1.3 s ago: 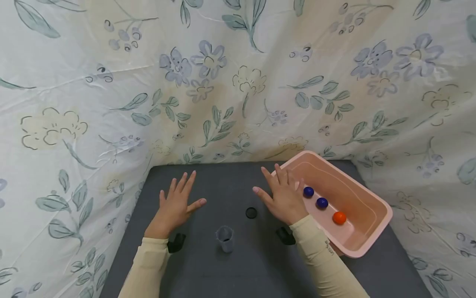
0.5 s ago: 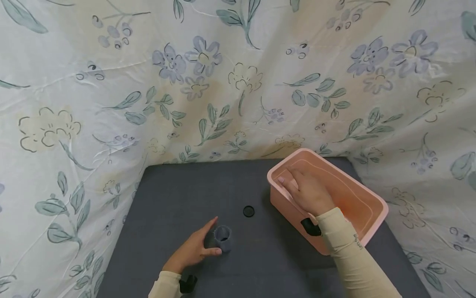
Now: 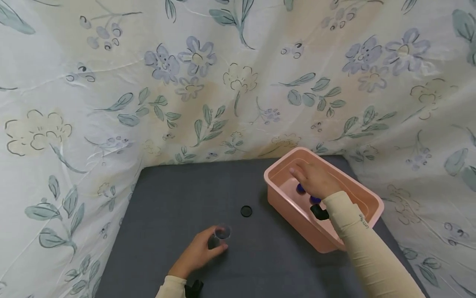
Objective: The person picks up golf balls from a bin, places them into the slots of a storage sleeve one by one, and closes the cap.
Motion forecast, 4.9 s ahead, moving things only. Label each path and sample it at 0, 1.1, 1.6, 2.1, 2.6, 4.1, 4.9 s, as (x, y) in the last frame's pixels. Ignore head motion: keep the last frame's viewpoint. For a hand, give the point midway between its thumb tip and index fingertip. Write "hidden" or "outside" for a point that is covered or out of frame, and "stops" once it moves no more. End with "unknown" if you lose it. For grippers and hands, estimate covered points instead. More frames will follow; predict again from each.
clear plastic storage sleeve: (222, 238) (220, 225) (222, 222) (218, 223) (221, 224) (223, 220) (223, 219)
blue golf ball: (301, 189) (301, 189) (301, 186) (298, 190) (300, 186) (287, 179) (273, 189)
left hand: (229, 240) (224, 230) (226, 229) (222, 230) (225, 230) (228, 226) (227, 226)
right hand: (293, 167) (301, 185) (303, 188) (302, 190) (302, 188) (285, 181) (269, 192)

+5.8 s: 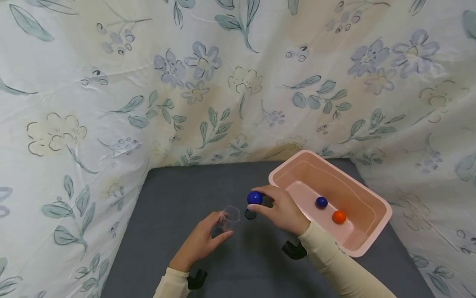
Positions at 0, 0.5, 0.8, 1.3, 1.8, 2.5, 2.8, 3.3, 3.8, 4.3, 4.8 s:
blue golf ball: (255, 199) (242, 204) (237, 211) (236, 213) (227, 229) (227, 230) (227, 230) (228, 230) (230, 226) (231, 227) (227, 229)
right hand: (251, 200) (239, 206) (234, 210) (234, 212) (250, 196) (283, 181) (297, 175) (306, 179) (314, 186) (321, 195) (321, 200)

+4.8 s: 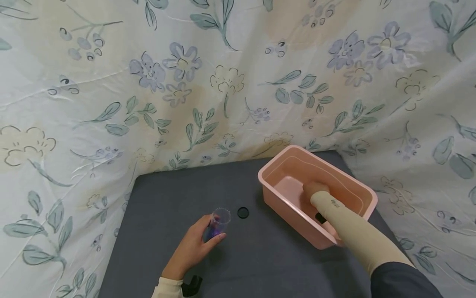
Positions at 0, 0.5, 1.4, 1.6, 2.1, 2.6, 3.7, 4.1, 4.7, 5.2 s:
blue golf ball: hidden (305, 190) (294, 175) (290, 176) (275, 181) (259, 191) (232, 206) (225, 217) (224, 225) (223, 224)
right hand: (310, 196) (309, 190) (292, 180) (287, 179) (273, 186) (256, 194) (230, 208) (227, 211) (249, 192) (275, 174)

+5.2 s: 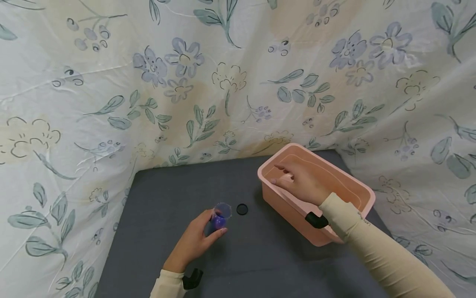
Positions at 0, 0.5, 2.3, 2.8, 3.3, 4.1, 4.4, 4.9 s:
orange golf ball: (325, 206) (325, 206) hidden hidden hidden (300, 179) (291, 174) (273, 172)
right hand: (274, 173) (287, 175) unknown

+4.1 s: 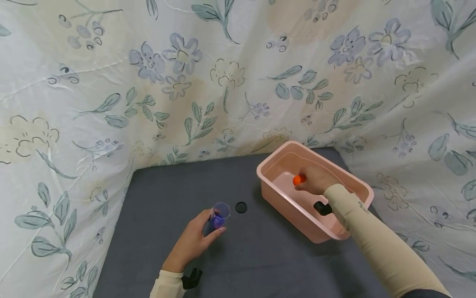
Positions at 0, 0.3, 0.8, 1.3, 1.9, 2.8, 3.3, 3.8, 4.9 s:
clear plastic storage sleeve: (219, 217) (219, 217) (221, 214) (222, 215) (223, 216) (218, 217) (211, 220) (210, 225) (212, 230)
orange golf ball: (299, 180) (289, 174) (270, 173) (247, 183) (233, 194) (219, 212) (211, 216) (210, 220) (212, 226)
right hand: (300, 186) (289, 179) (269, 180) (244, 186) (230, 197) (230, 197) (235, 197) (240, 201) (240, 209)

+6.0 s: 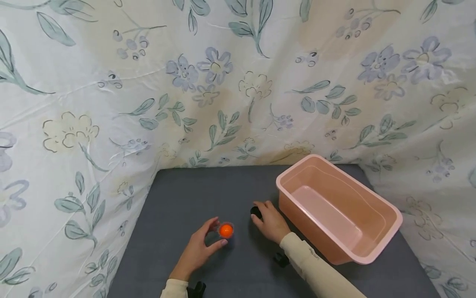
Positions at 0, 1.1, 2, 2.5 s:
round black cap: (256, 213) (242, 214) (227, 231) (225, 230)
right hand: (254, 210) (245, 219) (228, 234) (226, 234)

